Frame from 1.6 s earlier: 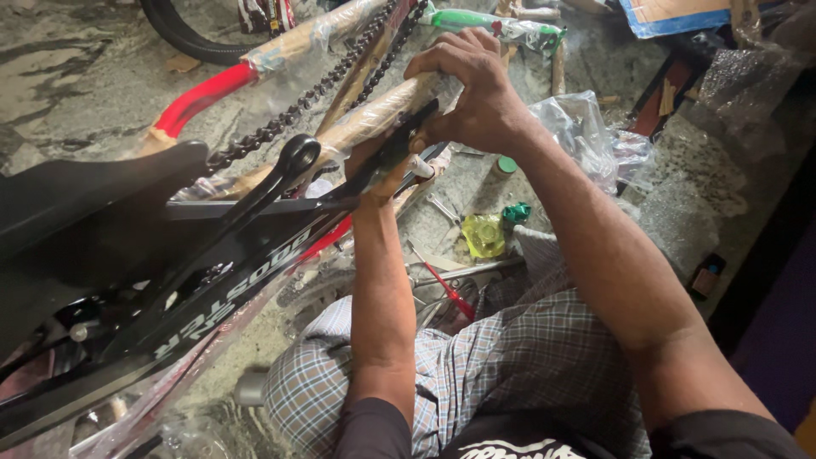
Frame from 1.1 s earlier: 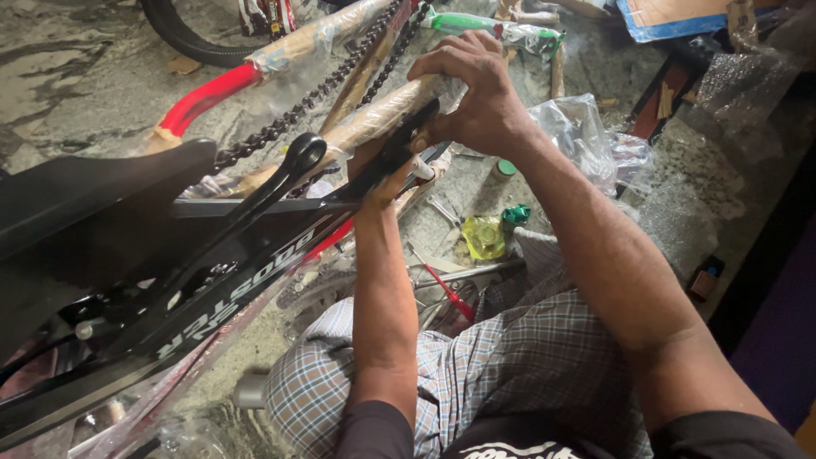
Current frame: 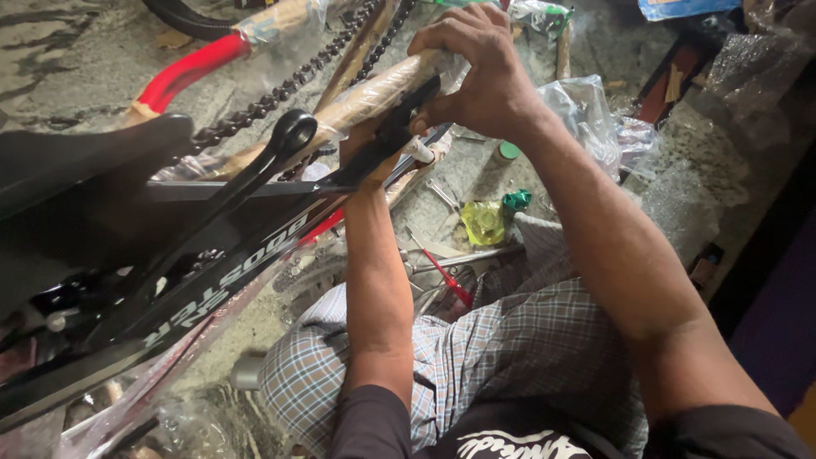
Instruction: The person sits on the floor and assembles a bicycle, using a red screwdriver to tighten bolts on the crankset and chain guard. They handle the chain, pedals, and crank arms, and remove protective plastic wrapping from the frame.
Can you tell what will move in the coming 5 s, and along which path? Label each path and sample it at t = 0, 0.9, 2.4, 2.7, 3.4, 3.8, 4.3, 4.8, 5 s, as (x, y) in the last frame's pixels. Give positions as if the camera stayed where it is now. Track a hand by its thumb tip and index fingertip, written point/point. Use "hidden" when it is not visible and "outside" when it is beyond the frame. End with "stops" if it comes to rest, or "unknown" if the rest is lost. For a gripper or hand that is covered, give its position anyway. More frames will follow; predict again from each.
red screwdriver: (445, 274) (445, 274) (491, 143) (483, 142) (484, 153) (486, 157) (491, 154) (495, 154) (486, 154)
left hand: (402, 110)/(395, 82) (346, 108)/(354, 92) (411, 79)/(383, 68) (410, 80)/(381, 69) (415, 90)/(389, 76) stops
right hand: (422, 120)/(421, 53) (408, 104)/(436, 61) (523, 194)/(527, 152) (518, 187)/(507, 162) (525, 201)/(499, 188) (517, 206)/(501, 185) (525, 210)/(512, 180) (532, 208)/(522, 171) (529, 211)/(514, 174)

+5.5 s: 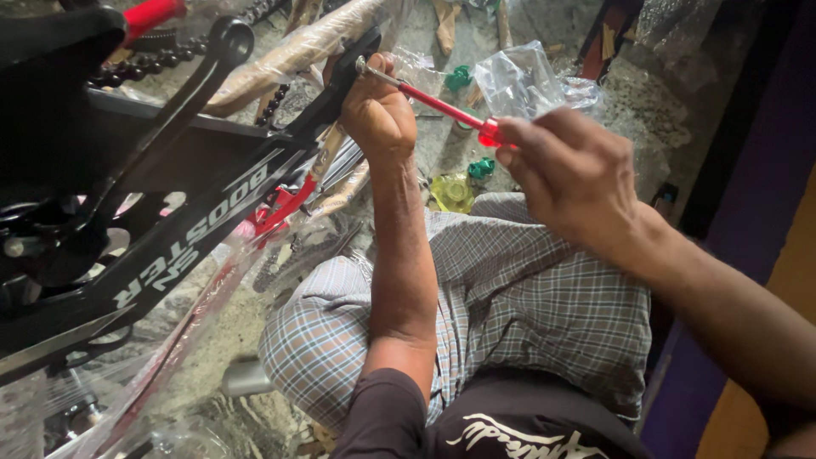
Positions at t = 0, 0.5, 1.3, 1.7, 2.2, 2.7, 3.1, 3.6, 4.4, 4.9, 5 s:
red screwdriver: (467, 120) (460, 124) (467, 108) (456, 118) (456, 108) (458, 117) (460, 119) (446, 113) (443, 120) (418, 119) (423, 115)
left hand: (373, 65)/(355, 53) (373, 62)/(351, 51) (373, 64)/(352, 53) (367, 64)/(370, 54) (375, 55)/(344, 43) (377, 57)/(342, 44) (385, 60)/(367, 50) (366, 66)/(350, 54) (363, 56)/(351, 45) (353, 60)/(351, 58) (353, 60)/(351, 57)
right hand: (502, 157)/(500, 124) (507, 161)/(497, 137) (503, 135)/(515, 122) (487, 167)/(494, 135) (489, 145)/(497, 121) (504, 157)/(500, 134) (505, 157)/(494, 129) (484, 156)/(474, 123) (479, 151)/(478, 117) (451, 161)/(444, 122) (457, 147)/(451, 114)

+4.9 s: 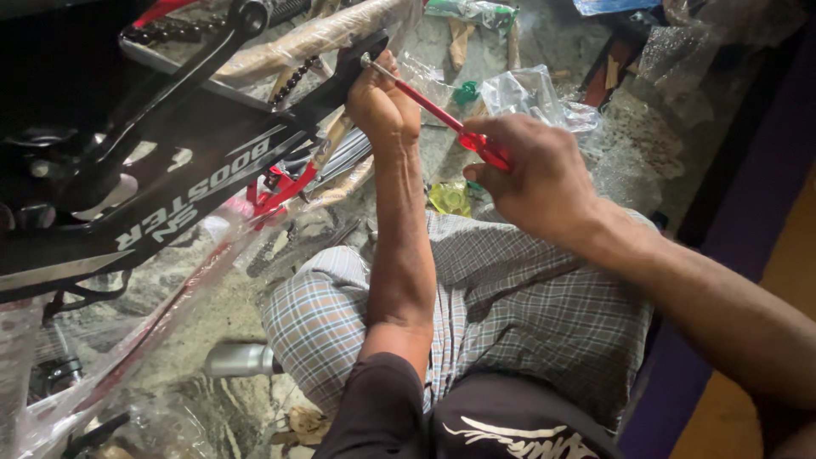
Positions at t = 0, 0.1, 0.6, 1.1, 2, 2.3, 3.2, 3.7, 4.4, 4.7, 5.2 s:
red screwdriver: (446, 119) (450, 117) (460, 110) (455, 119) (373, 191) (308, 243) (106, 329) (102, 323) (100, 317) (114, 313) (119, 307)
left hand: (380, 57)/(378, 55) (380, 57)/(378, 54) (378, 59)/(356, 43) (387, 60)/(375, 49) (162, 178)/(132, 175) (157, 215)/(152, 212) (132, 368)/(109, 351) (137, 362)/(103, 350) (147, 357)/(127, 339) (139, 354)/(130, 334) (151, 341)/(150, 320)
right hand: (472, 163)/(471, 124) (479, 151)/(477, 119) (479, 149)/(483, 114) (488, 169)/(488, 134) (392, 241)/(374, 214) (305, 260)/(298, 257) (78, 288)/(51, 288) (77, 279)/(46, 274) (77, 280)/(62, 268) (90, 270)/(63, 255) (85, 276)/(56, 268)

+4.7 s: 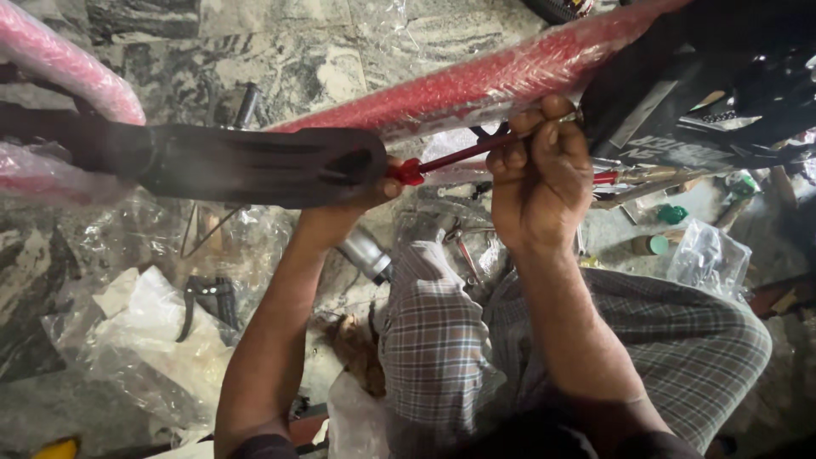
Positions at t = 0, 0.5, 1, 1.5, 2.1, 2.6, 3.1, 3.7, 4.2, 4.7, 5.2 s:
left hand: (394, 190)/(392, 168) (396, 187)/(392, 170) (392, 184)/(401, 178) (410, 186)/(411, 163) (406, 187)/(400, 162) (403, 189)/(403, 171) (400, 176)/(408, 176) (410, 190)/(415, 180) (417, 204)/(411, 185) (409, 196)/(405, 171) (423, 195)/(414, 167)
right hand: (548, 130)/(551, 105) (551, 131)/(547, 109) (559, 134)/(552, 116) (555, 134)/(555, 110) (564, 130)/(563, 108) (567, 133)/(562, 115) (563, 132)/(558, 113) (579, 132)/(571, 120) (579, 135)/(573, 118) (565, 138)/(565, 121) (574, 132)/(577, 115)

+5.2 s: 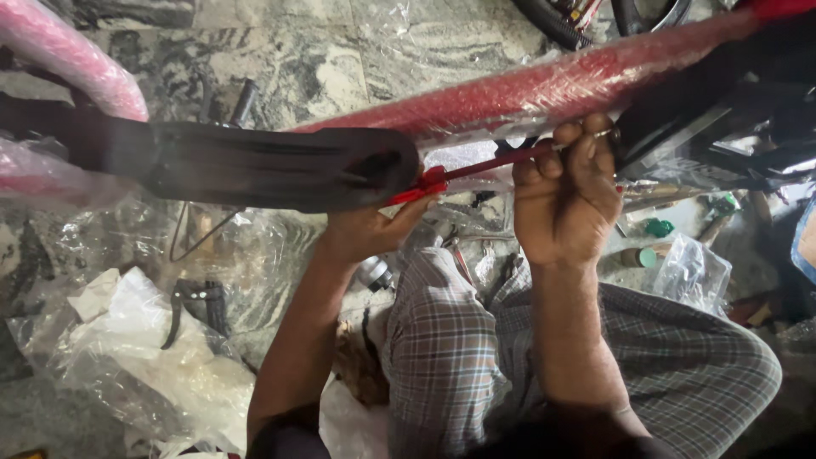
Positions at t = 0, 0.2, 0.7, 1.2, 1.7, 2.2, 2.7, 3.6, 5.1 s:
red screwdriver: (487, 164) (489, 174) (489, 170) (486, 170) (491, 168) (481, 175) (473, 164) (472, 178) (572, 232)
left hand: (430, 204)/(422, 175) (430, 210)/(428, 180) (420, 209)/(417, 179) (410, 201)/(404, 178) (435, 201)/(433, 190) (428, 204)/(429, 190) (418, 195)/(402, 161) (400, 198)/(410, 182) (509, 260)/(502, 236)
right hand: (591, 146)/(596, 130) (591, 145)/(594, 133) (598, 146)/(595, 130) (599, 145)/(595, 132) (598, 146)/(597, 127) (416, 200)/(413, 181) (408, 184)/(412, 165) (402, 199)/(405, 170) (586, 222)/(571, 216)

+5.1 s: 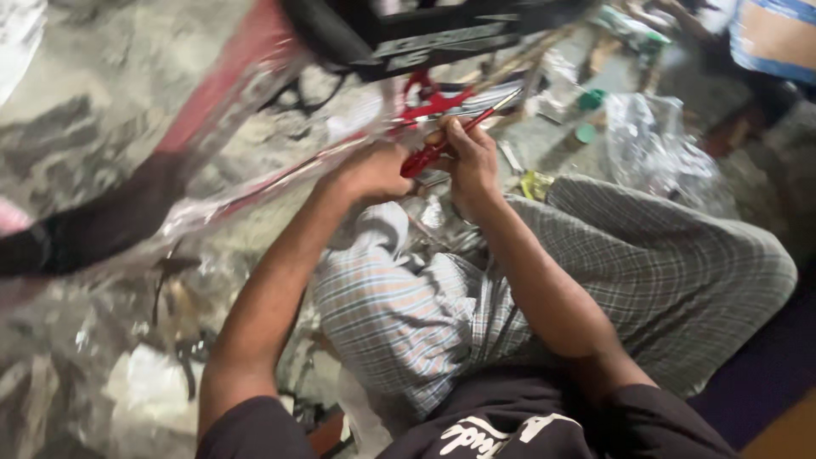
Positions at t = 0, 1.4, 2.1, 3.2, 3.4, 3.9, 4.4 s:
red screwdriver: (453, 136) (714, 166) (664, 182) (632, 187) (645, 170) (488, 208) (357, 367)
left hand: (414, 188)/(404, 171) (674, 186)/(668, 174) (630, 226)/(619, 213) (604, 217)/(592, 210) (614, 208)/(602, 201) (495, 256)/(481, 236) (320, 414)/(312, 403)
right hand: (456, 122)/(444, 124) (719, 157)/(707, 147) (667, 183)/(658, 175) (618, 196)/(613, 195) (633, 184)/(629, 184) (481, 232)/(475, 220) (354, 373)/(347, 370)

